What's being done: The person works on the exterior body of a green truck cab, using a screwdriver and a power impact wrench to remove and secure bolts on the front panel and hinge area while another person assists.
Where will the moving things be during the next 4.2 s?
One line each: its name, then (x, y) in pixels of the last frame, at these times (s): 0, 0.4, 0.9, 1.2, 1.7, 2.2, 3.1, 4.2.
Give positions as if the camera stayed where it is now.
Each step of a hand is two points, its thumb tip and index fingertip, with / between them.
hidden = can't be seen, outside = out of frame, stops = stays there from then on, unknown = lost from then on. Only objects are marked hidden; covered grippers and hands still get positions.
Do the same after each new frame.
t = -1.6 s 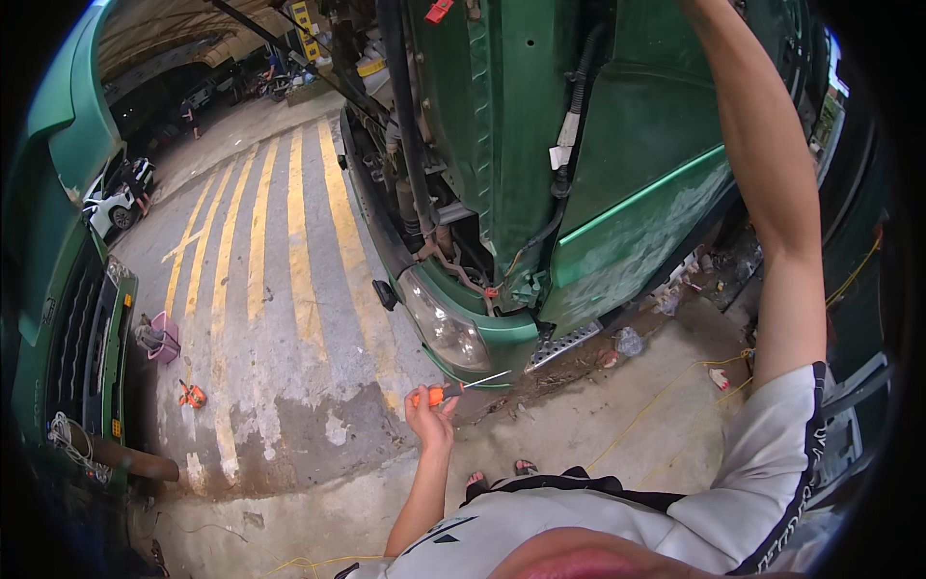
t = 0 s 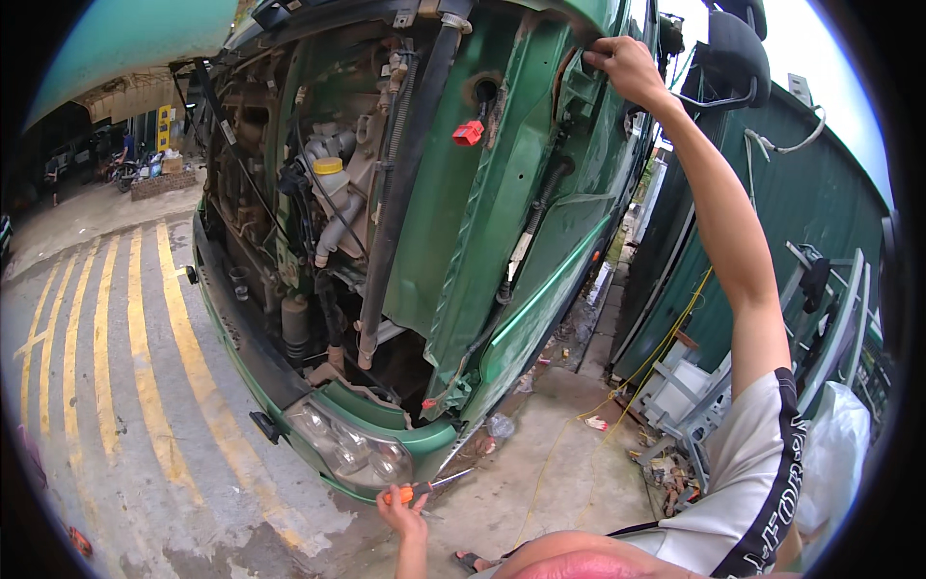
orange-handled screwdriver: (420, 489) (409, 492) (404, 495) (420, 496) (407, 507) (469, 254) (505, 32) hidden
left hand: (391, 485)/(391, 489) (379, 488)/(379, 491) (374, 489)/(374, 492) (387, 493)/(388, 496) (379, 505)/(378, 507) (489, 255)/(479, 251) (531, 64)/(484, 53) (571, 76)/(535, 16)
right hand: (586, 55)/(593, 49) (588, 60)/(591, 53) (597, 71)/(606, 63) (584, 56)/(593, 56) (570, 55)/(577, 55) (570, 52)/(571, 50) (569, 44)/(567, 34) (551, 52)/(553, 50)

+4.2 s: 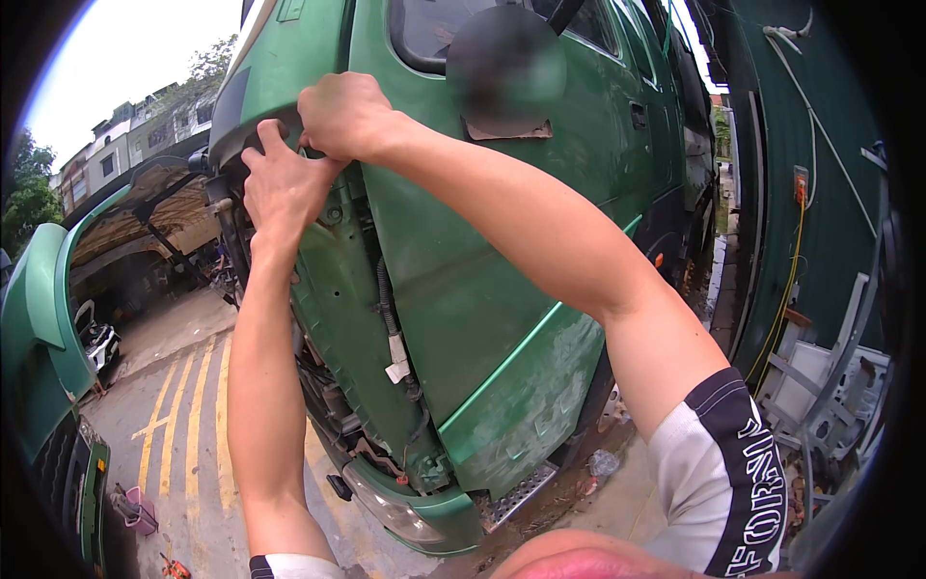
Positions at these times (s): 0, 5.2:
left hand: (341, 153)/(272, 133) (354, 166)/(278, 152)

